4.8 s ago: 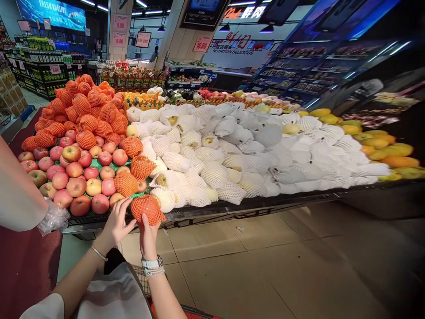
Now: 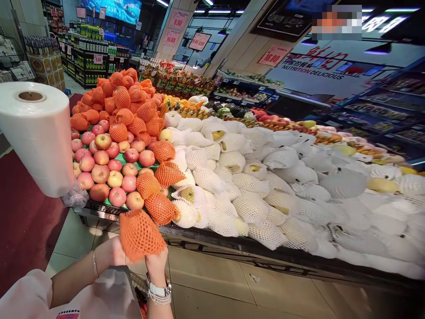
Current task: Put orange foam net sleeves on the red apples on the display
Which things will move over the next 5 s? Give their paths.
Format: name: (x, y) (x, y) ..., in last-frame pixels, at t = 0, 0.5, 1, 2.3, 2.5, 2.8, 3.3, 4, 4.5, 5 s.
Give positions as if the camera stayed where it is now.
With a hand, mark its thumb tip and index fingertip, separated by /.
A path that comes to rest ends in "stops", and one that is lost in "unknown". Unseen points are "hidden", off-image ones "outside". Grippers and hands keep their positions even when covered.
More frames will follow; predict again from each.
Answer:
orange foam net sleeve: (140, 235) (143, 238) (151, 245) hidden hidden hidden (135, 249) (127, 240) (134, 236) (142, 232)
red apple: (100, 174) (100, 174) (100, 174) (103, 174) (119, 199) (128, 226) (131, 240) (125, 237) (133, 235) (141, 232)
right hand: (142, 239)/(145, 236) (137, 242)/(142, 234) (157, 227)/(149, 216) unknown

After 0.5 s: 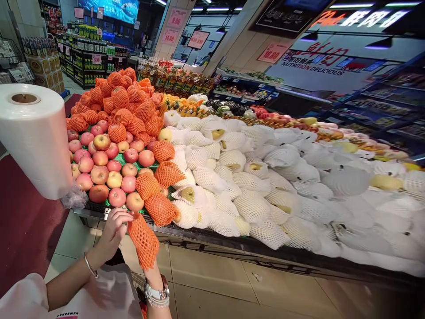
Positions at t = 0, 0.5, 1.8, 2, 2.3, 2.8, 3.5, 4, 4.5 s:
orange foam net sleeve: (143, 239) (151, 247) hidden hidden hidden (135, 251) (127, 241) (134, 237) (142, 233)
red apple: (100, 175) (100, 175) (102, 175) (118, 201) (128, 228) (131, 241) (125, 239) (133, 236) (141, 233)
left hand: (125, 223)/(130, 220) (142, 263)/(154, 250) (108, 179)/(102, 167) (106, 190)/(117, 188) (119, 219)/(129, 217) (132, 248)/(130, 232) (116, 226)/(126, 223) unknown
right hand: (137, 244)/(142, 235) (157, 228)/(149, 217) unknown

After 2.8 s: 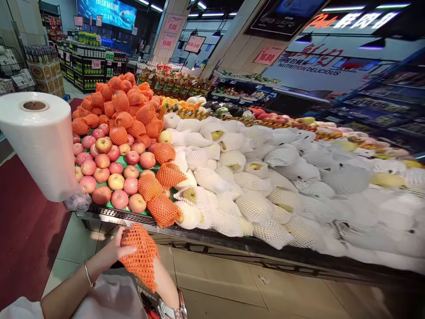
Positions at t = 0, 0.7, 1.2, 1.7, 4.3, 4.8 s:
orange foam net sleeve: (139, 253) (131, 243) (138, 239) (145, 235) (176, 191) (176, 191)
red apple: (135, 243) (129, 240) (137, 238) (145, 234) (176, 191) (176, 191)
left hand: (136, 250)/(133, 233) (120, 227)/(129, 225) unknown
right hand: (128, 242)/(127, 230) (135, 255)/(139, 231) (143, 253)/(153, 223) (142, 238)/(163, 223) unknown

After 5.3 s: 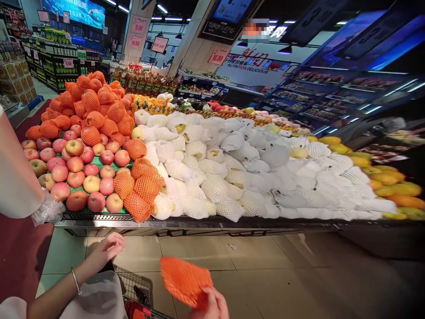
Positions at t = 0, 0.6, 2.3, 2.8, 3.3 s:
orange foam net sleeve: hidden (121, 219) (124, 233) (115, 243) (137, 229)
left hand: (123, 244)/(124, 244) (100, 226)/(91, 223) (111, 237)/(114, 246) (107, 258)/(113, 255) (114, 223)/(121, 230)

